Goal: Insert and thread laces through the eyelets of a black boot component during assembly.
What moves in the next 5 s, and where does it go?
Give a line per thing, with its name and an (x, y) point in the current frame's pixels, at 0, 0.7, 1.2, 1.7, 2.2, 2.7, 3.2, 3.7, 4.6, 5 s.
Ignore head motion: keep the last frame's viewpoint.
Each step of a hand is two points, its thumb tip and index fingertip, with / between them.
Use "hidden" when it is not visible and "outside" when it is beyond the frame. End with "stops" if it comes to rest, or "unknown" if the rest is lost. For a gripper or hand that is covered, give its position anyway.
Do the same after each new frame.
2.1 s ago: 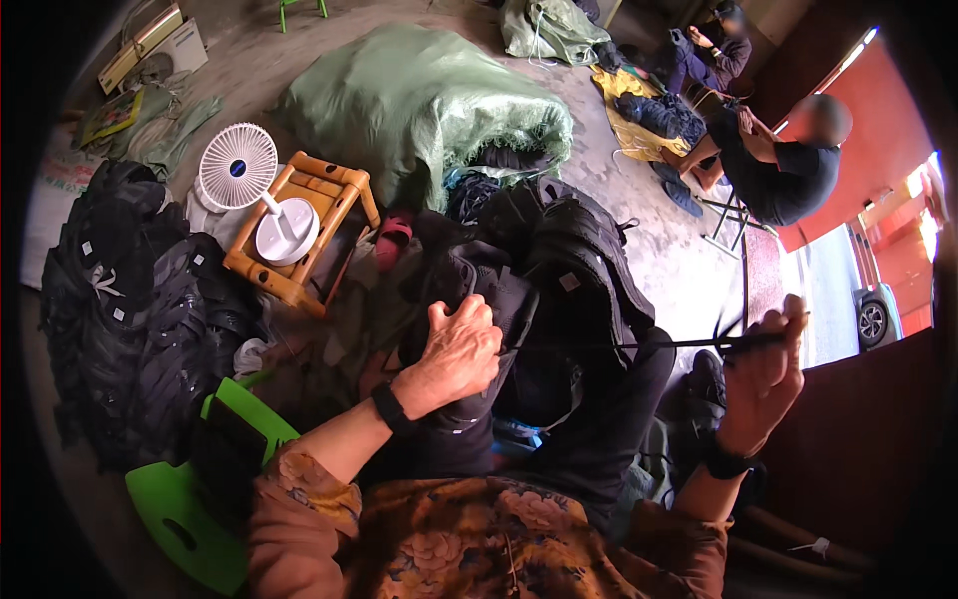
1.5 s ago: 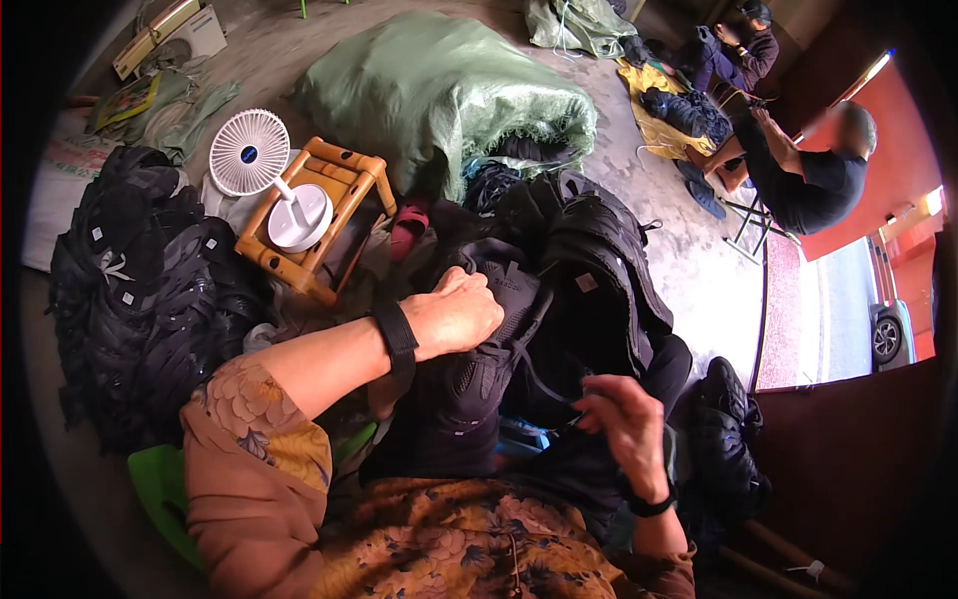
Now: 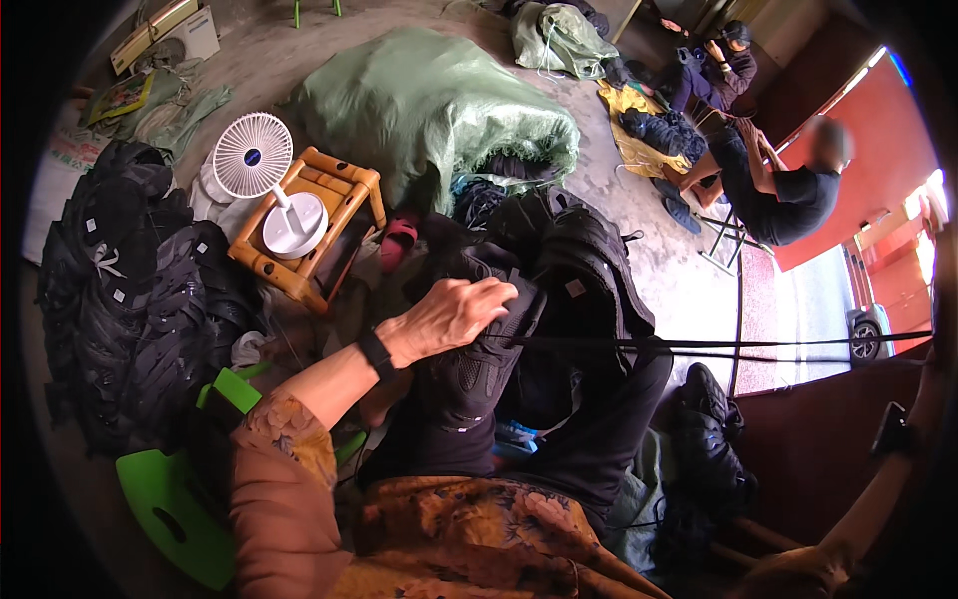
black shoelace: (674, 344) (609, 344) (446, 301) (408, 341) (493, 343) (484, 343) (485, 343) (488, 345) (491, 345) (531, 330)
left hand: (495, 324)/(499, 307) (486, 290)/(494, 297) (239, 151)/(251, 150) (134, 236)/(145, 229) (454, 306)/(455, 291) (456, 311)/(454, 300) (452, 319)/(452, 311) (462, 324)/(458, 325) (474, 327)/(475, 323) (471, 360)/(469, 339)

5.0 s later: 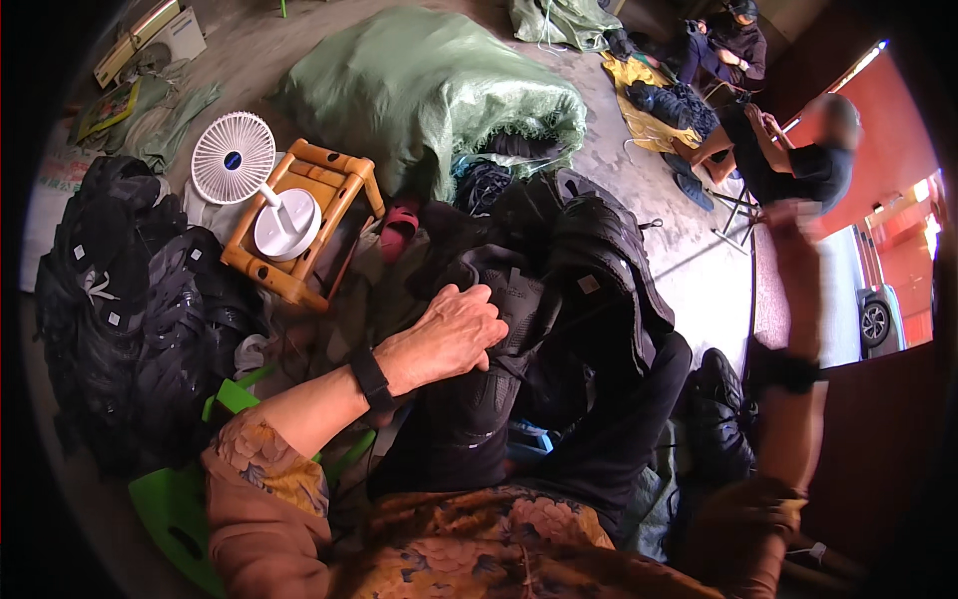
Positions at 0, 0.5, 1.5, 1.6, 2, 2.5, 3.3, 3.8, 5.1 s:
black shoelace: (546, 332) (601, 349) (646, 329) (655, 340) (692, 348) (676, 359) (445, 342) (508, 343) (509, 346)
left hand: (482, 366)/(480, 345) (486, 332)/(479, 329) (481, 344)/(485, 335) (484, 333)/(489, 325) (457, 345)/(478, 331) (558, 362)/(575, 325) (92, 262)/(91, 250) (430, 309)/(434, 308) (471, 322)/(472, 321)
right hand: (785, 223)/(768, 213) (831, 368)/(818, 364) (838, 316)/(842, 305) (894, 355)/(892, 340) (926, 376)/(929, 360) unknown

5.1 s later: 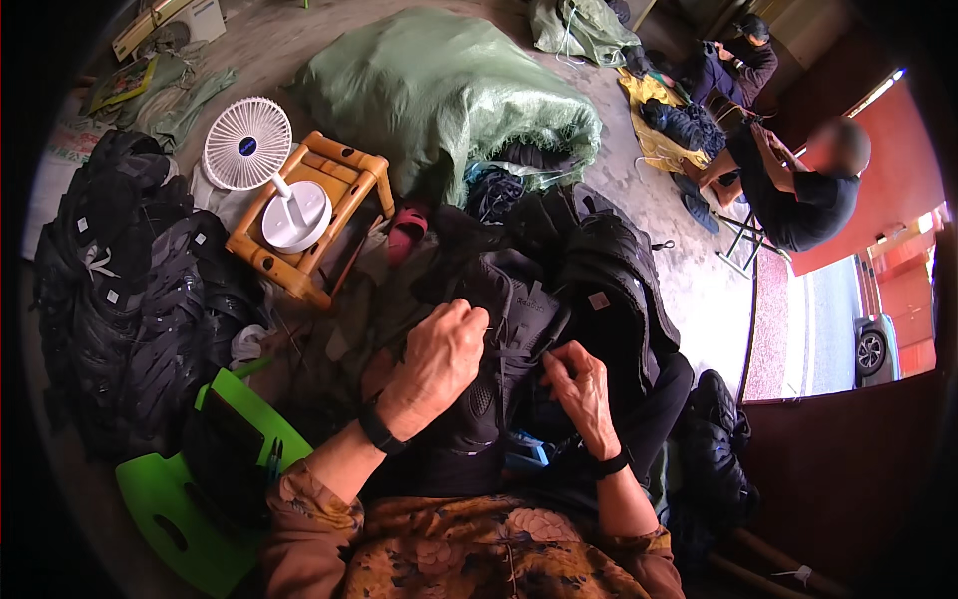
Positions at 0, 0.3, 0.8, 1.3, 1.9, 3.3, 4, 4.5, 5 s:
black shoelace: (515, 356) (522, 356) (515, 351) (530, 342) (682, 345) (627, 319) (663, 326) (607, 345) (510, 332)
left hand: (479, 330)/(480, 329) (489, 341)/(487, 338) (482, 340)/(489, 331) (517, 364)/(512, 352) (521, 379)/(519, 344) (497, 350)/(496, 338) (500, 337)/(521, 316) (511, 277)/(509, 276) (454, 189)/(465, 198)
right hand: (547, 357)/(549, 364) (547, 359)/(553, 363) (545, 367)/(552, 353) (559, 315)/(553, 324) (903, 363)/(893, 353) (775, 312)/(766, 304) (901, 332)/(901, 316) (816, 381)/(804, 364) (531, 430)/(529, 424)

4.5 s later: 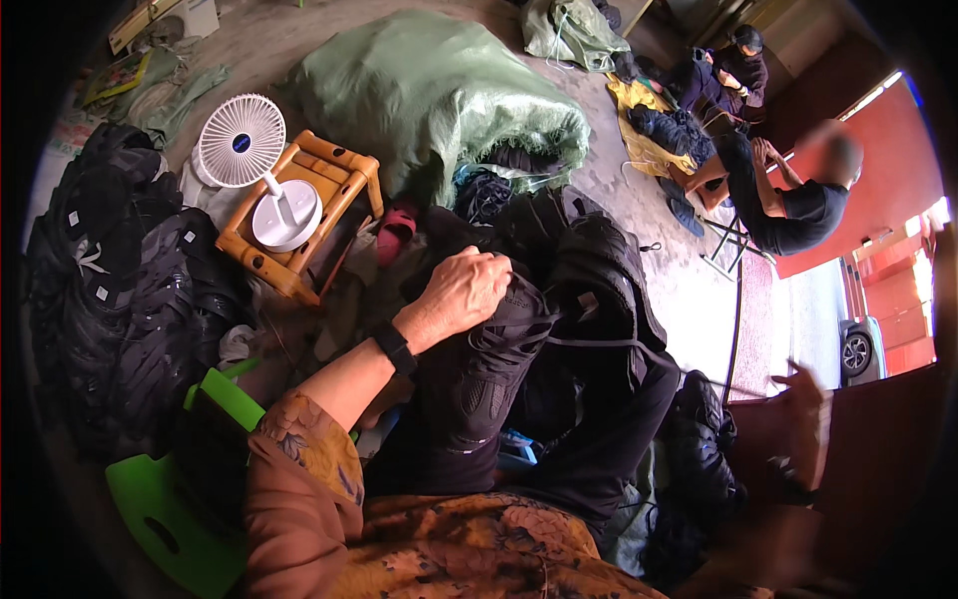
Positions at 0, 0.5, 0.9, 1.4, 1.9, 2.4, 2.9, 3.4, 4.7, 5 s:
black shoelace: (591, 343) (497, 332) (505, 350) (506, 354) (499, 354) (494, 351) (507, 342) (466, 285) (498, 350) (492, 350)
left hand: (497, 278)/(495, 277) (443, 191)/(453, 200) (506, 287)/(498, 274) (510, 306)/(497, 286) (512, 297)/(490, 301) (510, 293)/(499, 291) (499, 314)/(510, 300) (295, 101)/(327, 99) (494, 330)/(490, 322) (476, 335)/(464, 329)
right hand: (796, 372)/(783, 357) (520, 427)/(518, 421) (525, 389)/(522, 384) (521, 352)/(524, 352) (508, 340)/(506, 346) (501, 322)/(519, 338) (568, 287)/(542, 277) (547, 321)/(540, 294) (521, 358)/(520, 346) (516, 352)/(517, 341)

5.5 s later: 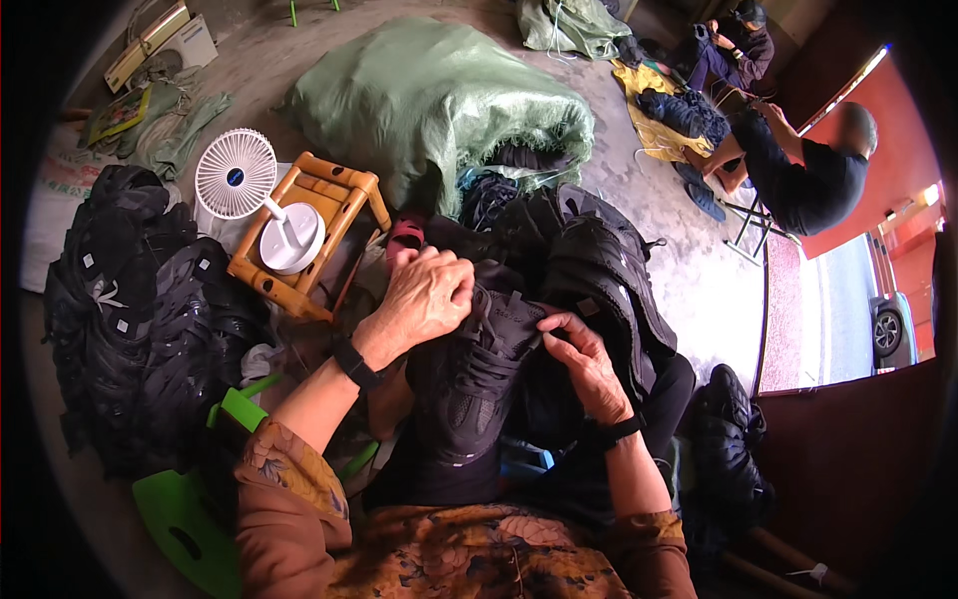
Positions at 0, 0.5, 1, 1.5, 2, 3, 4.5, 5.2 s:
black shoelace: (491, 350) (488, 359) (388, 334) (395, 330) (489, 362) (496, 366) (504, 357) (496, 343)
left hand: (459, 296)/(458, 288) (466, 349)/(448, 339) (144, 308)/(153, 293) (82, 326)/(84, 319) (373, 315)/(384, 314) (480, 341)/(480, 343) (455, 336)/(465, 306) (438, 307)/(441, 303)
right hand: (549, 340)/(539, 333) (547, 338)/(534, 325) (543, 325)/(540, 300) (533, 310)/(519, 293) (533, 311)/(520, 294) (531, 316)/(516, 298) (689, 457)/(692, 446) (582, 387)/(566, 384)

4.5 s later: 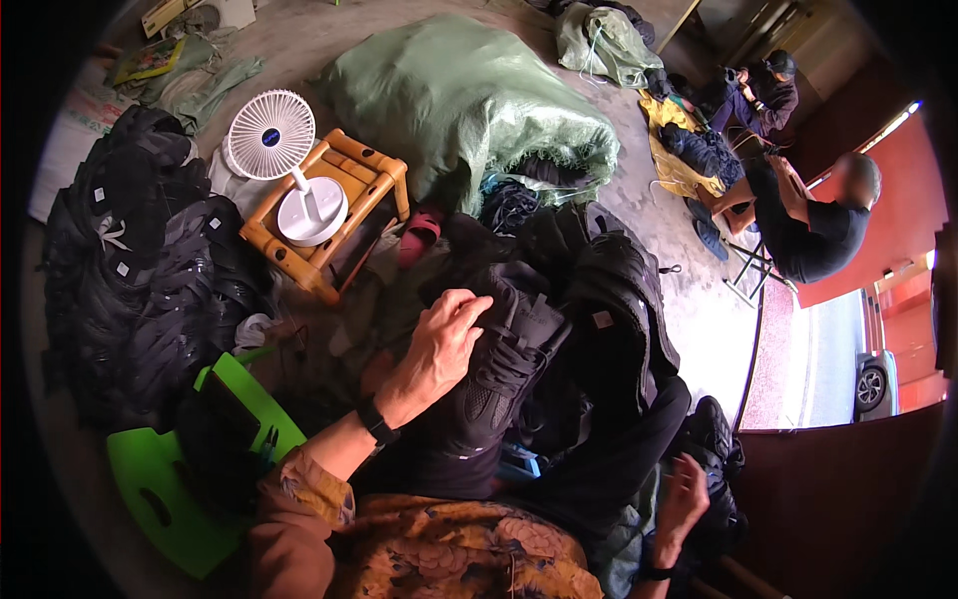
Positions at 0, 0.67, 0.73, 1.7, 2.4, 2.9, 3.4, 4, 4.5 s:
left hand: (473, 329)/(488, 301) (461, 298)/(464, 295) (446, 288)/(448, 286) (88, 198)/(96, 181) (499, 338)/(498, 331) (492, 344)/(490, 335) (482, 328)/(480, 328) (500, 338)/(495, 332) (501, 335)/(509, 327)
right hand: (676, 474)/(680, 463) (589, 393)/(574, 388) (638, 408)/(629, 393) (739, 490)/(739, 479) (559, 367)/(556, 368) (550, 357)/(559, 356) (549, 358)/(552, 364) (551, 357)/(556, 333) (556, 349)/(553, 348)

